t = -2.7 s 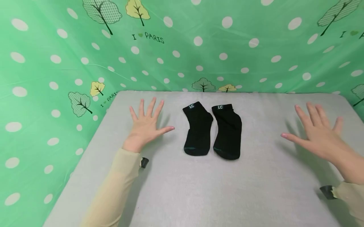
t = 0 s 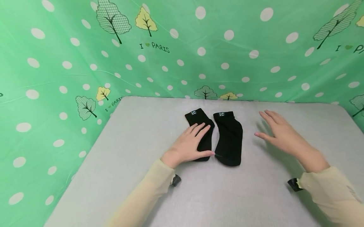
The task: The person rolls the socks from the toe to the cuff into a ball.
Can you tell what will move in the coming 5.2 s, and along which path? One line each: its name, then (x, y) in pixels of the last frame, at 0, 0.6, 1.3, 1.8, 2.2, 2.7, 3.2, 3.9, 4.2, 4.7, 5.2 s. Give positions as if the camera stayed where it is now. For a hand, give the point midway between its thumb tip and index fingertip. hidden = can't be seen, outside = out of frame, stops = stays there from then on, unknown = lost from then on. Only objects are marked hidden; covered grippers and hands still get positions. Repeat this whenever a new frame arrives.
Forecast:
black ankle sock: (229, 139) (229, 139) (229, 139) (229, 139) (228, 140) (220, 138) (206, 136) (200, 136) stops
left hand: (210, 140) (215, 144) (221, 148) (220, 148) (218, 149) (210, 149) (197, 148) (189, 147) stops
right hand: (257, 123) (245, 122) (234, 121) (231, 121) (232, 118) (224, 113) (209, 112) (200, 115) (202, 120) (206, 123) (206, 137)

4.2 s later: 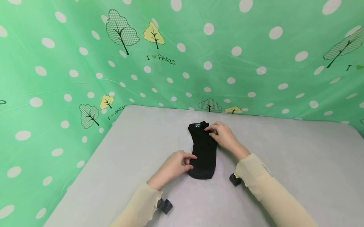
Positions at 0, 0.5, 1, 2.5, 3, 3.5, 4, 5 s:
black ankle sock: (201, 149) (201, 149) (206, 157) stops
left hand: (193, 164) (191, 163) (193, 162) (194, 167) (197, 164) (197, 167) (198, 171) (198, 172)
right hand: (206, 132) (210, 136) (211, 151) (207, 172) (209, 164) (210, 170) (213, 171) (217, 174)

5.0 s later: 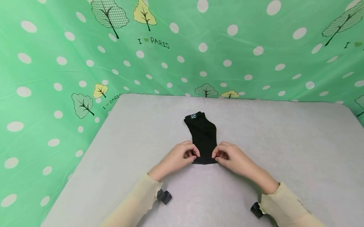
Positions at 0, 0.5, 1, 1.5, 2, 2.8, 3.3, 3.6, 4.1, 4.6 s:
left hand: (195, 158) (195, 159) (194, 154) (192, 151) (190, 150) (193, 149) (190, 149) (191, 147) stops
right hand: (214, 160) (214, 160) (213, 156) (213, 154) (213, 151) (213, 154) (213, 151) (213, 150) (213, 151) (213, 148)

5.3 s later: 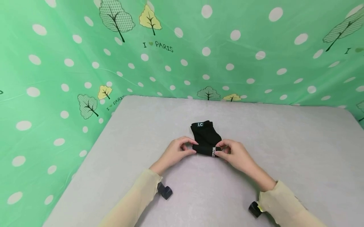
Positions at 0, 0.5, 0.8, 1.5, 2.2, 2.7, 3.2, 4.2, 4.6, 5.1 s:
left hand: (195, 149) (194, 152) (196, 151) (195, 143) (194, 142) (194, 139) (196, 141) (195, 138) (194, 134) (195, 132)
right hand: (215, 152) (213, 152) (213, 150) (211, 149) (211, 145) (212, 140) (213, 140) (212, 141) (212, 135) (213, 133)

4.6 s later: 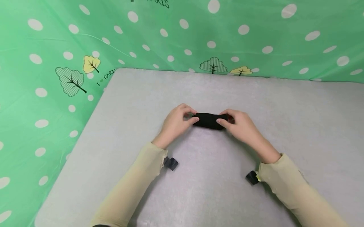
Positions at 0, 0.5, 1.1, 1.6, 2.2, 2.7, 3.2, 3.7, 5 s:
black ankle sock: (209, 121) (210, 118) (215, 124) (215, 114) (223, 114) (220, 117) (221, 119) (214, 121) (219, 123)
black ankle sock: (209, 121) (210, 118) (215, 124) (215, 114) (223, 114) (220, 117) (221, 119) (214, 121) (219, 123)
left hand: (196, 117) (197, 115) (200, 119) (207, 109) (216, 113) (215, 112) (213, 114) (208, 111) (214, 121)
right hand: (217, 119) (218, 116) (221, 124) (224, 119) (225, 117) (231, 116) (231, 117) (225, 124) (228, 124)

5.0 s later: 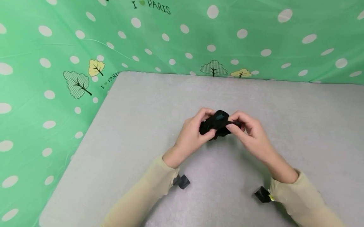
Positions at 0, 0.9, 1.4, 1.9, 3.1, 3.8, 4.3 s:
black ankle sock: (218, 124) (221, 130) (216, 120) (212, 114) (212, 115) (211, 122) (218, 118)
black ankle sock: (218, 124) (221, 130) (216, 120) (212, 114) (212, 115) (211, 122) (218, 118)
left hand: (213, 122) (218, 131) (211, 122) (195, 115) (206, 115) (207, 114) (213, 114)
right hand: (227, 124) (221, 119) (223, 121) (228, 113) (216, 117) (214, 125) (226, 115)

